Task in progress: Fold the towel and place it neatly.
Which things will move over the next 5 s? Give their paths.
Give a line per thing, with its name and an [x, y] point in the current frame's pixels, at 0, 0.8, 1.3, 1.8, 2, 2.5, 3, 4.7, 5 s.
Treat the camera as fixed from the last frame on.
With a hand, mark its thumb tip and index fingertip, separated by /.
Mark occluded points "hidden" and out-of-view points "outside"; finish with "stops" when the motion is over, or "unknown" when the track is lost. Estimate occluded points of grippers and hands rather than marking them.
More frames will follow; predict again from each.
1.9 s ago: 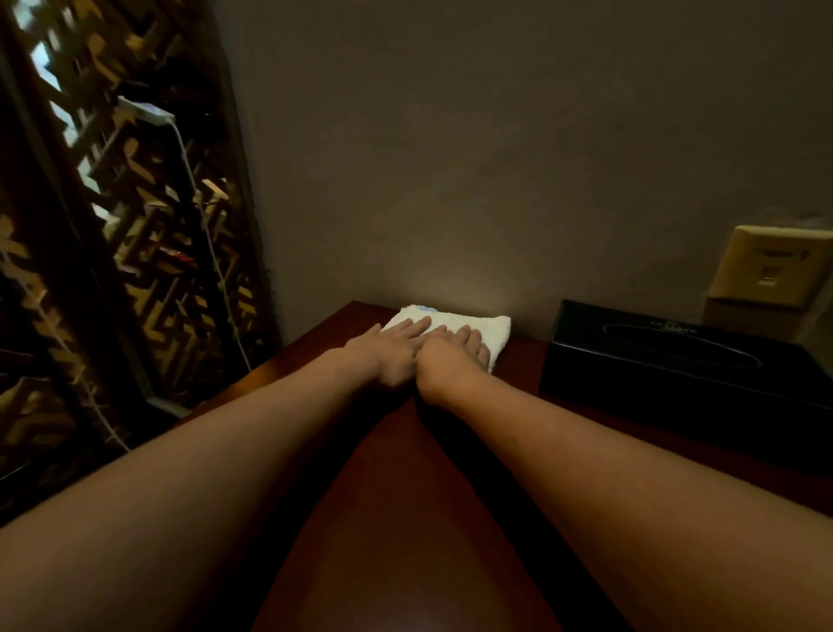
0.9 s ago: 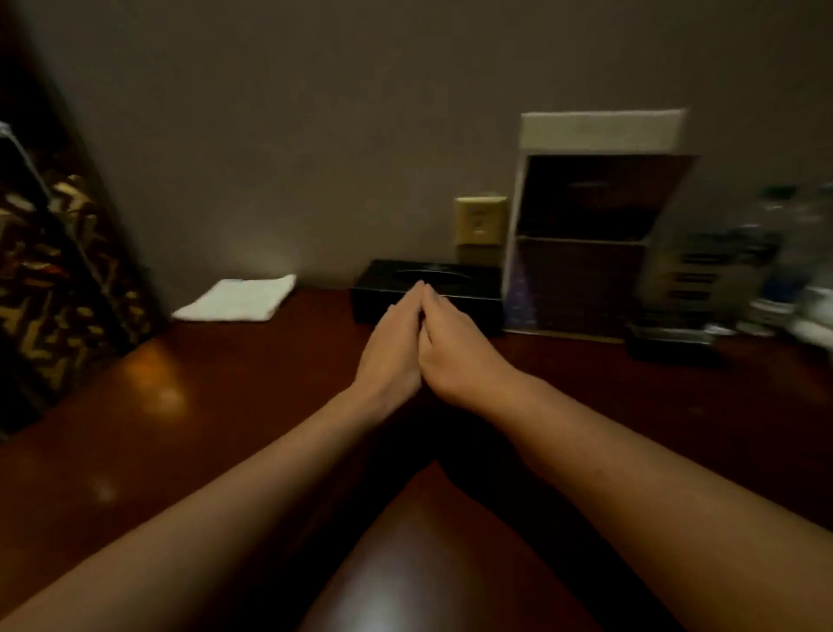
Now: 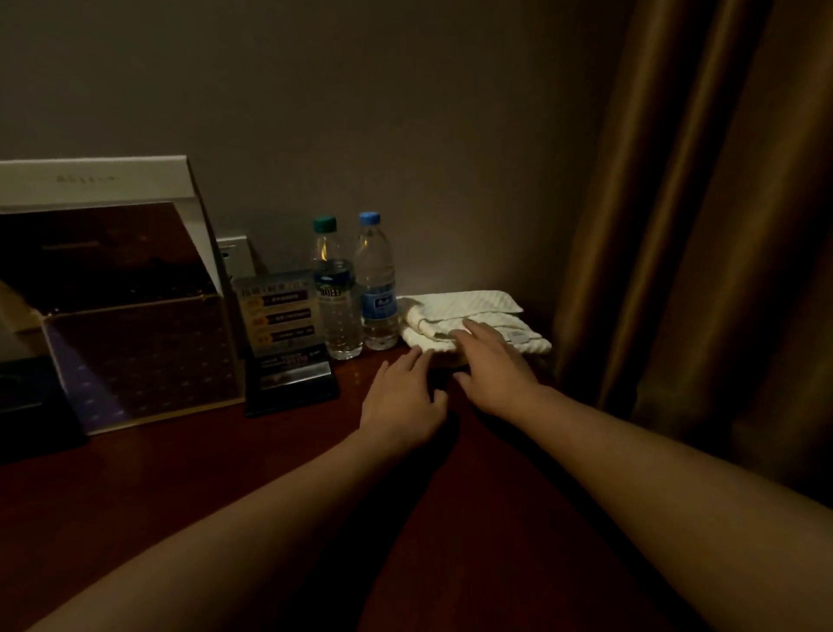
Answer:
large white waffle towel: [471, 321] [526, 434] [299, 538] [349, 526] [354, 526] [349, 518] [344, 511] outside [396, 618]
left hand: [440, 387]/[428, 345] [435, 402]/[422, 342] [0, 490]/[5, 490] outside/[108, 559] [125, 617]/[163, 509] [118, 457]/[145, 451] [18, 513]/[52, 465] outside outside/[278, 596]
right hand: [456, 374]/[453, 330] [431, 357]/[412, 338] [200, 576]/[214, 600] [345, 444]/[322, 449] [355, 456]/[337, 458] [361, 412]/[323, 415] [288, 415]/[317, 401] outside [366, 555]/[370, 439]

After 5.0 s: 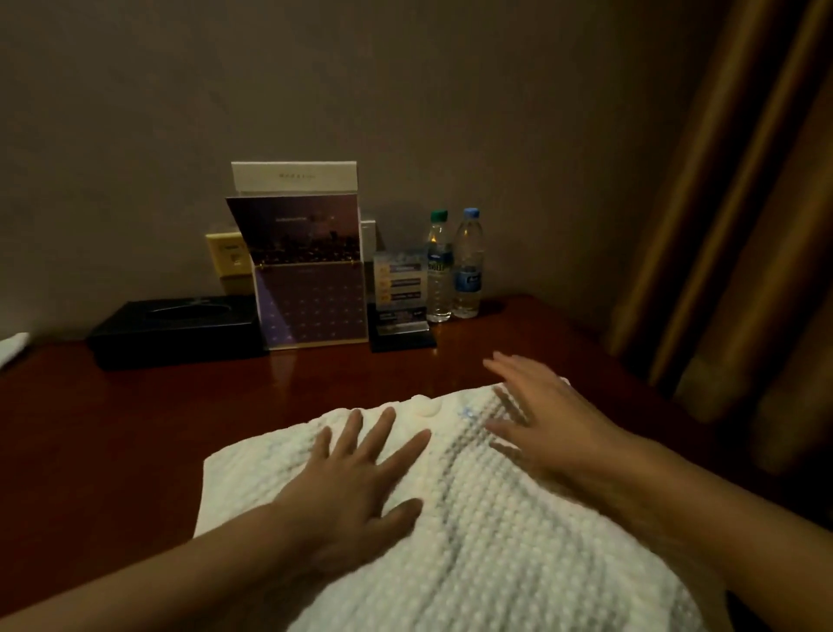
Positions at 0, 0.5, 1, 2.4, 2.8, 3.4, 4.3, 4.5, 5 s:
large white waffle towel: [462, 521] [474, 493] [628, 388] [648, 520] [659, 494] [596, 404] [586, 386] [636, 436] [683, 487]
left hand: [429, 501]/[435, 429] [457, 389]/[448, 391] outside/[659, 103] [603, 504]/[617, 469] [609, 458]/[600, 413] [550, 345]/[542, 322] [553, 334]/[543, 316] [593, 376]/[577, 348] [639, 432]/[611, 388]
right hand: [481, 423]/[480, 360] [505, 376]/[500, 370] [606, 266]/[633, 274] outside [585, 429]/[581, 390] [546, 339]/[547, 315] [548, 327]/[545, 314] [583, 367]/[577, 345] [613, 414]/[607, 384]

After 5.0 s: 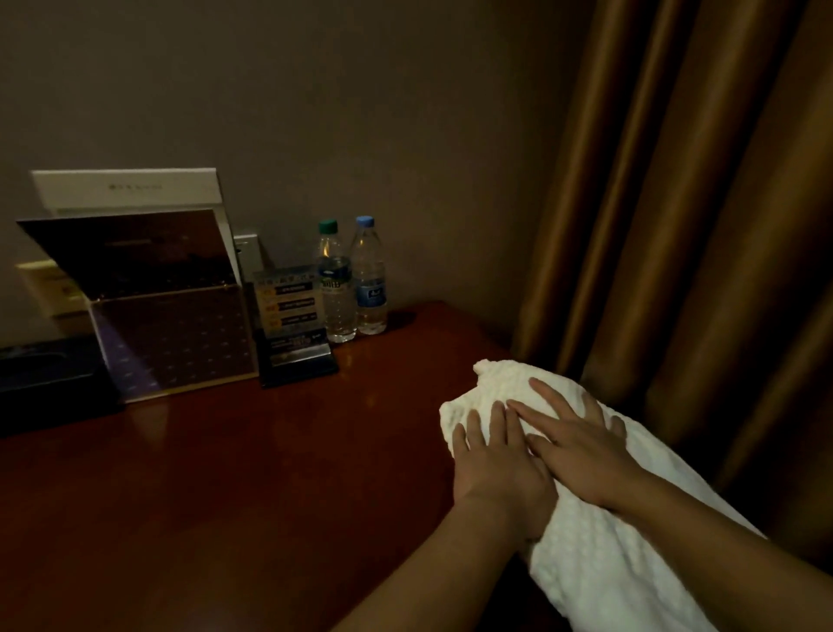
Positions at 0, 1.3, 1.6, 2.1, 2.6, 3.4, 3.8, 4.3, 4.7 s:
large white waffle towel: [586, 502] [639, 575] [643, 591] [519, 448] [442, 407] [404, 379] stops
blue-capped water bottle: [370, 276] [370, 276] [370, 276] [370, 276] [370, 276] [399, 268] [420, 262] stops
left hand: [542, 449]/[514, 403] [570, 471]/[537, 420] [605, 523]/[563, 457] [476, 406]/[458, 371] [428, 387]/[419, 355] [410, 396]/[412, 361] [402, 403]/[404, 364] [385, 407]/[396, 366] [386, 406]/[398, 363]
right hand: [519, 429]/[512, 396] [551, 450]/[542, 407] [579, 483]/[566, 443] [463, 392]/[465, 359] [397, 329]/[410, 304] [388, 303]/[406, 282] [409, 296]/[429, 277] [415, 304]/[435, 285] [422, 301]/[438, 286]

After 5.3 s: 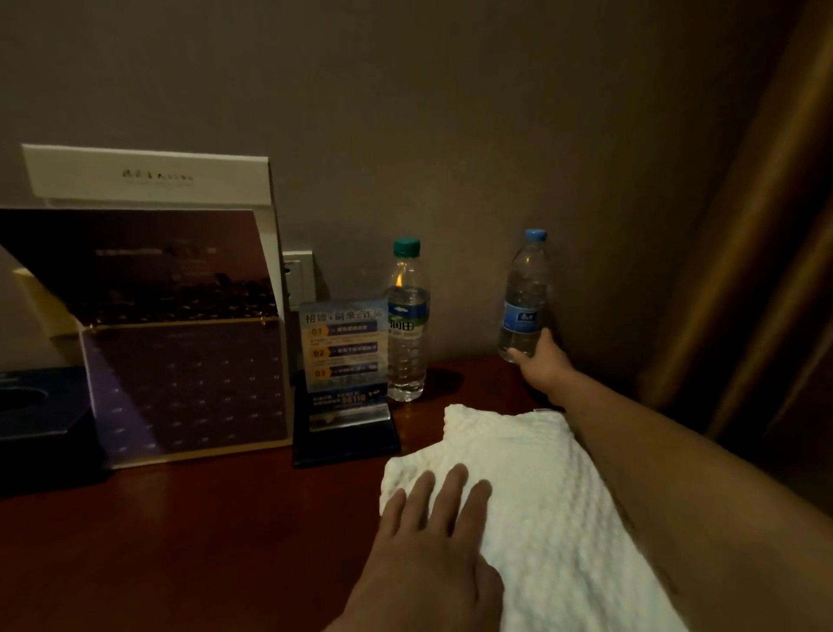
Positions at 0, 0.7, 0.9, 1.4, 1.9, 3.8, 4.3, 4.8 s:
large white waffle towel: [534, 521] [534, 521] [534, 521] [534, 521] [534, 521] [534, 521] [534, 521] [510, 559]
green-capped water bottle: [406, 321] [404, 320] [422, 314] [467, 298] stops
small acrylic sign stand: [345, 361] [345, 361] [345, 361] [345, 361] [345, 361] hidden hidden [194, 397]
flat black pad: [346, 439] [346, 439] [346, 439] [346, 439] [346, 439] hidden hidden [226, 455]
left hand: [493, 576]/[494, 512] [489, 538]/[488, 465] [487, 532]/[483, 459] [484, 528]/[481, 457] [474, 542]/[470, 469] unknown
right hand: [507, 351]/[532, 333] [391, 374]/[406, 348] [407, 363]/[427, 345] [440, 338]/[473, 333] [447, 382]/[484, 347] unknown

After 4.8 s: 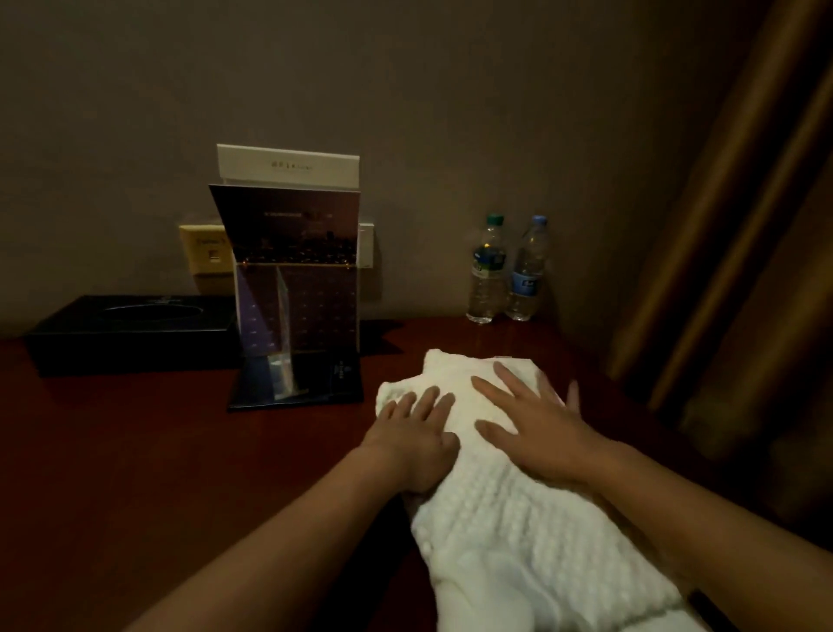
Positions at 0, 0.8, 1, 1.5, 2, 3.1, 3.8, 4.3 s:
large white waffle towel: [504, 445] [485, 460] [484, 457] [478, 456] [458, 428] [445, 413] [509, 542] [533, 590]

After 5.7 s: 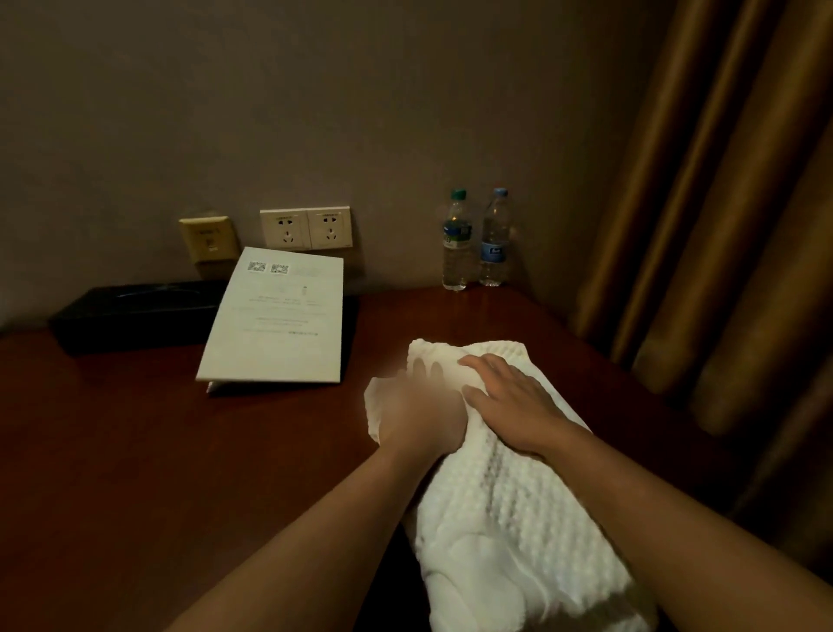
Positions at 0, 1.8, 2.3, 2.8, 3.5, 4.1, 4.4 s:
large white waffle towel: [501, 482] [477, 443] stops
desk calendar with white stand: [280, 317] [321, 310] [421, 254] [475, 258] [483, 237] stops
left hand: [451, 390]/[433, 359] [431, 379]/[408, 346] [398, 338]/[338, 322] [444, 313]/[413, 281] [455, 261]/[453, 270] [426, 221]/[421, 261] [424, 253]/[447, 264]
right hand: [466, 385]/[461, 360] [378, 268]/[349, 244] [479, 202]/[456, 190] [563, 227]/[544, 210] [540, 252]/[529, 234] [518, 217]/[516, 226] [546, 205]/[512, 216]

